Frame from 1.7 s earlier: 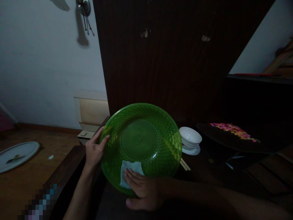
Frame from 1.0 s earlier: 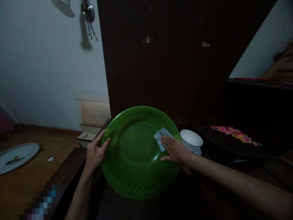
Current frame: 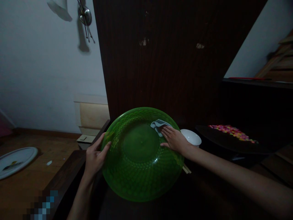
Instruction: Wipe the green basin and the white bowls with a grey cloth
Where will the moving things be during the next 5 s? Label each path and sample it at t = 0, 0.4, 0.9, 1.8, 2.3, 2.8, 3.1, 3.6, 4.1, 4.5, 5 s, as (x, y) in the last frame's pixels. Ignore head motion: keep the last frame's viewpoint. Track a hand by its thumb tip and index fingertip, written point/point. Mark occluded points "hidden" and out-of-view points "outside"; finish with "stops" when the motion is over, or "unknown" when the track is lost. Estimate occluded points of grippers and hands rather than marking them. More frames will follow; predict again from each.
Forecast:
green plastic basin: (142, 153) (142, 153) (143, 164) (141, 165) (142, 164) (143, 162) (145, 162) (145, 161) (144, 163) (145, 161) (147, 162)
grey cloth: (160, 127) (168, 141) (171, 157) (173, 161) (171, 174) (169, 175) (167, 178) (172, 165) (171, 165) (172, 170) (173, 170)
left hand: (111, 143)/(105, 133) (109, 142)/(104, 134) (111, 145)/(110, 137) (117, 144)/(117, 142) (117, 139)/(115, 137) (164, 203)/(160, 195) (160, 203)/(154, 200) (141, 202)/(138, 198) (150, 206)/(149, 198) (169, 196)/(165, 192) (161, 203)/(155, 199)
right hand: (158, 145)/(155, 132) (163, 163)/(163, 146) (168, 176)/(167, 166) (176, 172)/(171, 171) (172, 169)/(165, 169) (169, 182)/(170, 184) (168, 185)/(171, 185) (172, 169)/(175, 172) (170, 173)/(164, 171) (166, 187)/(170, 186) (172, 186)/(174, 182)

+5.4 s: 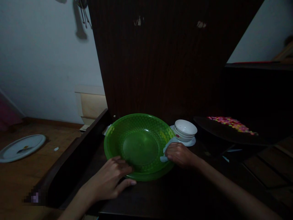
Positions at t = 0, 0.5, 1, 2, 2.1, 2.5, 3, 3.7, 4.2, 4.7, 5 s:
green plastic basin: (140, 146) (140, 146) (141, 146) (139, 147) (140, 147) (142, 148) (142, 148) (141, 150) (141, 151) (144, 150) (145, 150)
grey cloth: (168, 149) (167, 152) (163, 159) (167, 153) (167, 152) (165, 160) (163, 165) (167, 160) (170, 156) (165, 166) (162, 167)
left hand: (135, 180)/(131, 179) (136, 179)/(141, 161) (156, 178)/(145, 177) (126, 179)/(119, 174) (123, 178)/(118, 173) (143, 184)/(139, 179) (153, 182)/(149, 166) (128, 187)/(127, 176) (127, 167)/(125, 168) (150, 182)/(149, 181) (144, 178)/(144, 181)
right hand: (167, 158)/(169, 161) (165, 161)/(166, 165) (156, 170)/(160, 173) unknown

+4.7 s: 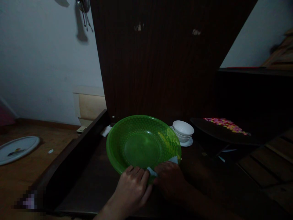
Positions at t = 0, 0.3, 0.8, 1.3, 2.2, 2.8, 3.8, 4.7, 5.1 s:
grey cloth: (163, 165) (161, 167) (164, 164) (171, 151) (169, 163) (172, 160) stops
left hand: (149, 182)/(148, 180) (143, 177)/(143, 180) (137, 175)/(134, 180) (126, 176)/(123, 177) (155, 190)/(148, 184) (148, 190)/(138, 183) (159, 184)/(156, 176) (146, 184)/(139, 183) (135, 181)/(131, 179)
right hand: (149, 178)/(156, 178) (150, 180)/(157, 178) (158, 174)/(165, 174) (167, 161)/(169, 164) (156, 178)/(163, 179) (168, 176)/(171, 176) (162, 173)/(163, 174) (167, 173)/(170, 174) unknown

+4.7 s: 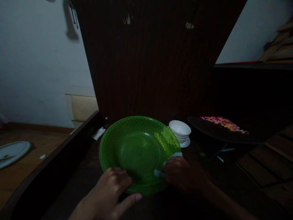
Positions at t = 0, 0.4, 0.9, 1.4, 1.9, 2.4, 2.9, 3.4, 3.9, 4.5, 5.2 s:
grey cloth: (168, 163) (169, 165) (170, 167) (167, 170) (170, 165) (171, 163) (166, 174) (165, 176) (172, 167) (173, 152) (171, 165)
left hand: (137, 194)/(130, 193) (125, 191)/(121, 189) (149, 201)/(141, 191) (153, 196)/(147, 194) (139, 200)/(132, 194) (129, 193)/(124, 189) (149, 199)/(149, 195) (147, 194)/(145, 197) (145, 196)/(135, 192) (125, 187)/(122, 180) (156, 189)/(151, 185)

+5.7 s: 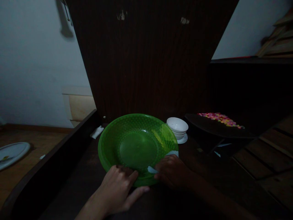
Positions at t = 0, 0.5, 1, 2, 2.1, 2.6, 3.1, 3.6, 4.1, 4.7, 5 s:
green plastic basin: (138, 150) (131, 149) (132, 149) (133, 148) (133, 148) (133, 147) (134, 149) stops
grey cloth: (164, 160) (164, 146) (162, 156) (164, 153) (164, 150) (164, 149) (160, 164) (161, 159) (166, 152) (165, 156) (162, 161)
left hand: (145, 188)/(134, 183) (123, 186)/(117, 180) (133, 187)/(128, 180) (135, 187)/(127, 181) (133, 186)/(125, 181) (128, 184)/(122, 179) (145, 186)/(141, 182) (143, 184)/(135, 182) (134, 184)/(128, 182) (135, 187)/(129, 180) (148, 186)/(142, 181)
right hand: (151, 175)/(160, 176) (161, 155)/(164, 161) (151, 167)/(156, 172) (156, 165)/(162, 167) (158, 161)/(164, 164) (158, 158)/(162, 162) (139, 174)/(148, 176) (150, 168)/(156, 174) (161, 158)/(166, 165) (154, 165)/(159, 172) (148, 171)/(153, 176)

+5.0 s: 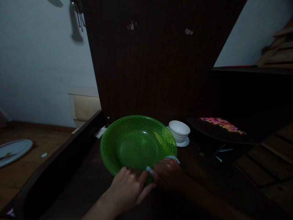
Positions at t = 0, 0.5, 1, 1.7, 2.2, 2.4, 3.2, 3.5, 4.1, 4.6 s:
green plastic basin: (138, 149) (140, 149) (141, 148) (138, 151) (133, 143) (132, 138) (122, 141) (122, 146) (132, 153) (131, 151)
grey cloth: (165, 162) (169, 154) (171, 151) (180, 146) (183, 140) (176, 145) (175, 146) (175, 147) (178, 147) (179, 147)
left hand: (151, 186)/(146, 181) (146, 185)/(138, 180) (142, 186)/(135, 175) (134, 188)/(126, 183) (111, 164)/(108, 173) (100, 155)/(96, 167) (87, 142)/(96, 136) (92, 148)/(100, 142) (103, 154)/(109, 151) (101, 154)/(109, 149)
right hand: (151, 171)/(156, 177) (165, 159)/(170, 167) (167, 154)/(172, 161) (190, 133)/(183, 145) (187, 124)/(184, 130) (175, 129)/(174, 133) unknown

